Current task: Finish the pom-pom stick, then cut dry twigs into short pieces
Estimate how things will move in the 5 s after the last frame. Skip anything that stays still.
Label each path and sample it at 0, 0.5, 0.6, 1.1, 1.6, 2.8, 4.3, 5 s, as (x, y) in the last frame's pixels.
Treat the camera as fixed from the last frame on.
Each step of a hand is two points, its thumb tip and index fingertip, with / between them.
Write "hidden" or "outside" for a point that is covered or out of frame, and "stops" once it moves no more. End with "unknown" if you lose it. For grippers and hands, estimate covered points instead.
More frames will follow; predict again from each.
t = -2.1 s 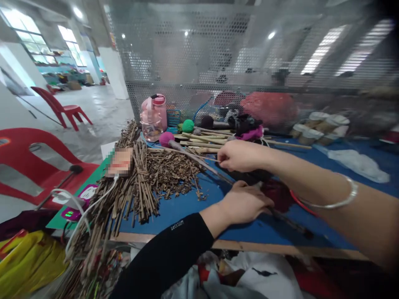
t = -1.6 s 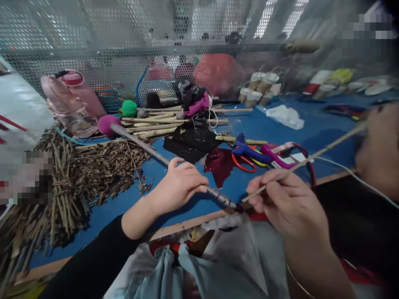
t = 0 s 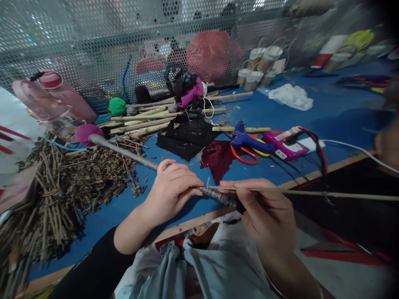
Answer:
gray wrapped stick with magenta pom-pom: (162, 169) (159, 170) (160, 170) (158, 170) (159, 171) (157, 171) (152, 171) (152, 170)
long thin dry twig: (300, 193) (313, 194) (314, 203) (302, 220) (301, 189) (307, 191) (209, 148) (187, 161)
left hand: (204, 190)/(202, 187) (203, 191)/(202, 185) (202, 192)/(201, 185) (202, 191)/(200, 184) (202, 190)/(201, 184) (194, 190)/(197, 185) stops
right hand: (240, 188)/(235, 188) (242, 192)/(238, 195) (237, 196)/(231, 196) (234, 198)/(229, 194) (233, 191)/(226, 195) (246, 189)/(239, 192) (212, 176)/(210, 172) (249, 146)/(246, 133)

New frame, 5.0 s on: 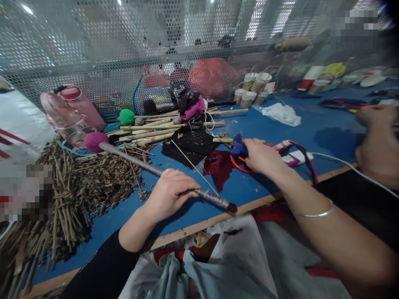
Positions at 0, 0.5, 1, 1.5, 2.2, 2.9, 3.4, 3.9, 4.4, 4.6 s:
long thin dry twig: (194, 167) (194, 167) (194, 167) (194, 167) (194, 167) (194, 167) (194, 167) (200, 160) (264, 197) (265, 197)
blue hot glue gun: (241, 149) (251, 166) (246, 178) (245, 179) (247, 183) (256, 166) (245, 152) stops
right hand: (248, 156)/(244, 144) (261, 175)/(261, 182) (259, 189)/(264, 198) (257, 192)/(241, 181) (260, 195)/(242, 185) (264, 179)/(252, 164) (246, 157)/(242, 147) (203, 168)/(207, 171) (249, 199)/(247, 200) (250, 202)/(240, 204)

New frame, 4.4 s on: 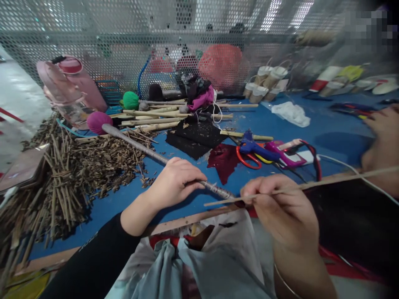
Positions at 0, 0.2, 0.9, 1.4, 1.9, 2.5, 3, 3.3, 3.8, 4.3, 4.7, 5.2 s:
long thin dry twig: (293, 189) (294, 189) (294, 182) (290, 176) (291, 173) (270, 171) (276, 165) (279, 168) (319, 174) (317, 181) (296, 164) (303, 168)
left hand: (205, 185)/(207, 182) (205, 185)/(207, 182) (206, 185)/(207, 181) (205, 185)/(207, 182) (205, 185)/(207, 182) (207, 186)/(207, 182) (207, 185)/(209, 182) (206, 185)/(210, 182) (206, 185)/(209, 182) (205, 185)/(209, 183) (203, 183)/(211, 175) (206, 190)/(203, 182)
right hand: (263, 192)/(261, 193) (264, 195)/(253, 197) (254, 183)/(246, 185) (256, 174)/(249, 182) (261, 172)/(254, 177) (251, 170)/(247, 177) (259, 168)/(252, 176) (256, 169)/(252, 176) (290, 171)/(280, 178) (269, 181)/(255, 192) (259, 167)/(253, 176) (259, 170)/(253, 178)

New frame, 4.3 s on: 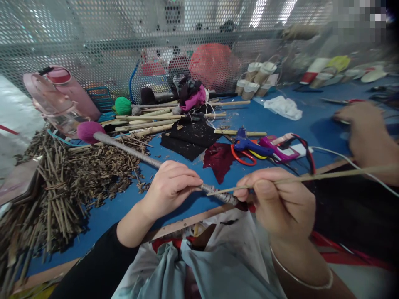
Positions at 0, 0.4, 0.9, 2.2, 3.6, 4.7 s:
long thin dry twig: (296, 179) (281, 161) (288, 165) (293, 168) (290, 176) (296, 164)
left hand: (199, 187)/(202, 184) (197, 185)/(204, 176) (200, 192)/(198, 184) (204, 192)/(202, 187) (201, 191)/(202, 186) (201, 190)/(204, 184)
right hand: (258, 180)/(245, 192) (250, 166)/(245, 174) (251, 168)/(246, 177) (243, 192)/(241, 193) (227, 190)/(227, 199) (228, 181)/(224, 186)

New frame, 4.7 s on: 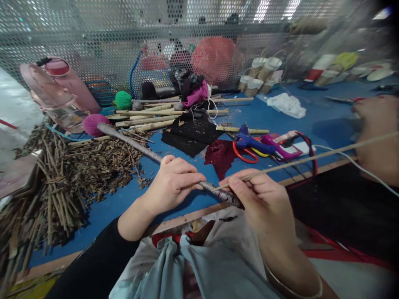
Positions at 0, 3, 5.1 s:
gray wrapped stick with magenta pom-pom: (165, 163) (174, 169) (174, 169)
long thin dry twig: (302, 160) (87, 187) (77, 184)
left hand: (203, 186)/(206, 181) outside/(25, 267) (150, 208)/(154, 200)
right hand: (231, 177)/(227, 183) (85, 226)/(88, 198) (168, 101)/(168, 92)

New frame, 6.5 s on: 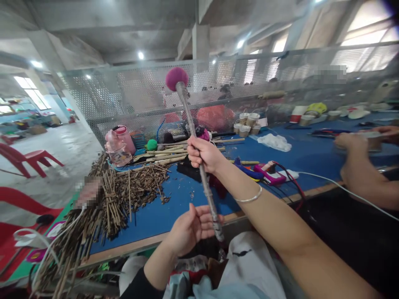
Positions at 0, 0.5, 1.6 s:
gray wrapped stick with magenta pom-pom: (200, 164) (193, 162) (187, 163)
left hand: (196, 200)/(216, 209) (209, 211)/(212, 216) (180, 187)/(193, 203)

